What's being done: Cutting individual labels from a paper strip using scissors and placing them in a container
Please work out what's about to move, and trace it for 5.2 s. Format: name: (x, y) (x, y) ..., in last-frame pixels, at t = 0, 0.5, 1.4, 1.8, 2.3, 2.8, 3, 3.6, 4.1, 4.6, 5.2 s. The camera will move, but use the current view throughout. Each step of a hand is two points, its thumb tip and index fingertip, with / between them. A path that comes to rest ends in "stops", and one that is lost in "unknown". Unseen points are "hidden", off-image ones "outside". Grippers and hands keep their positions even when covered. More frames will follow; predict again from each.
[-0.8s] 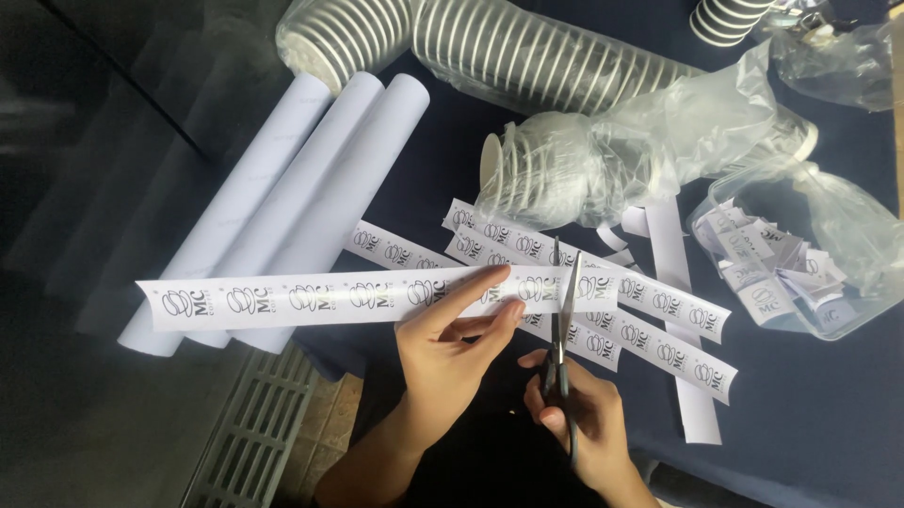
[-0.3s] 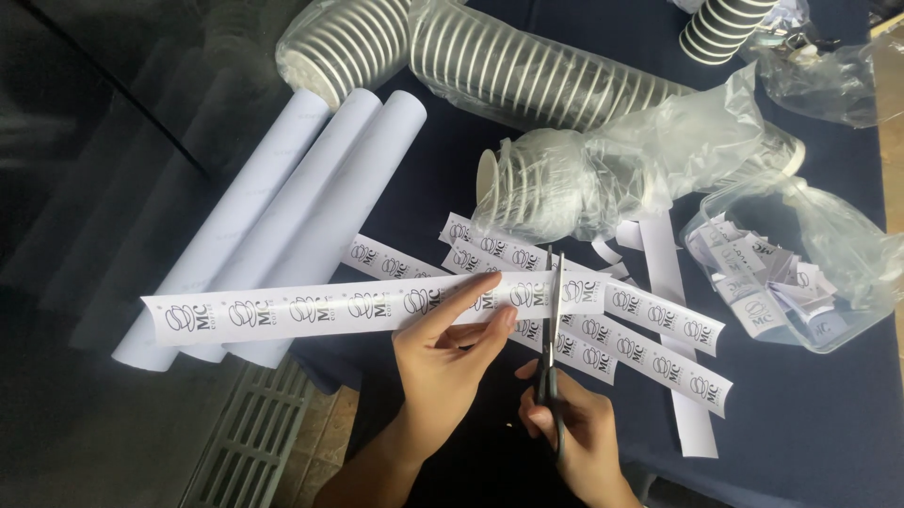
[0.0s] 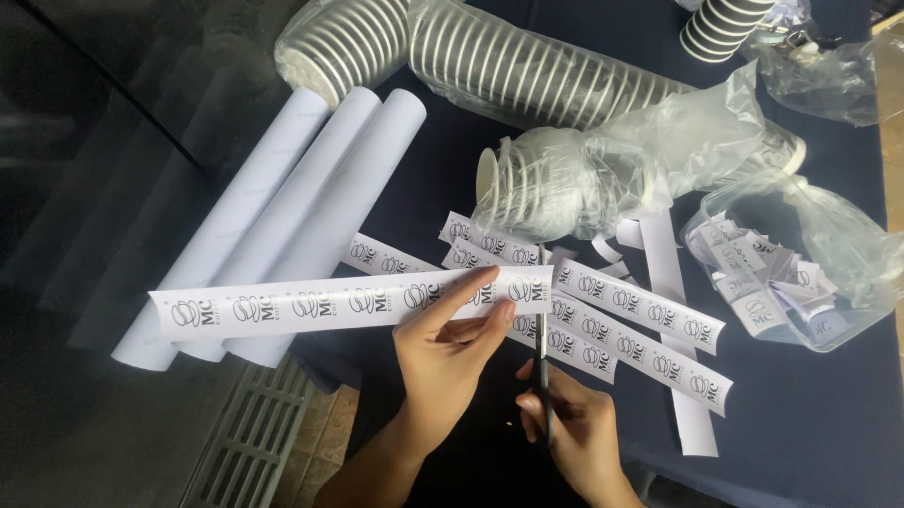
black-handled scissors: (542, 361) (536, 377) (537, 355) (537, 347) (537, 362) (531, 354) (529, 353) (527, 351) (528, 349) (534, 354) (531, 362)
white strip of printed labels: (353, 302) (371, 300) (390, 291) (374, 284) (369, 282) (409, 288) (409, 289) (409, 291) (392, 290) (388, 292) (440, 285)
left hand: (509, 308)/(496, 274) (498, 295)/(491, 267) (515, 296)/(507, 264) (515, 285)/(507, 255) (477, 269)/(479, 236) (510, 286)/(500, 262) (510, 285)/(500, 261) (509, 285)/(500, 261) (508, 283)/(496, 257) (480, 281)/(496, 247) (508, 285)/(502, 259)
right hand: (519, 397)/(519, 382) (536, 435)/(501, 389) (532, 405)/(508, 378) (515, 391)/(514, 383) (536, 418)/(498, 375) (527, 409)/(518, 417) (525, 407)/(504, 404) (522, 403)/(523, 418) (510, 396)/(496, 379) (511, 400)/(497, 370) (509, 394)/(496, 379)

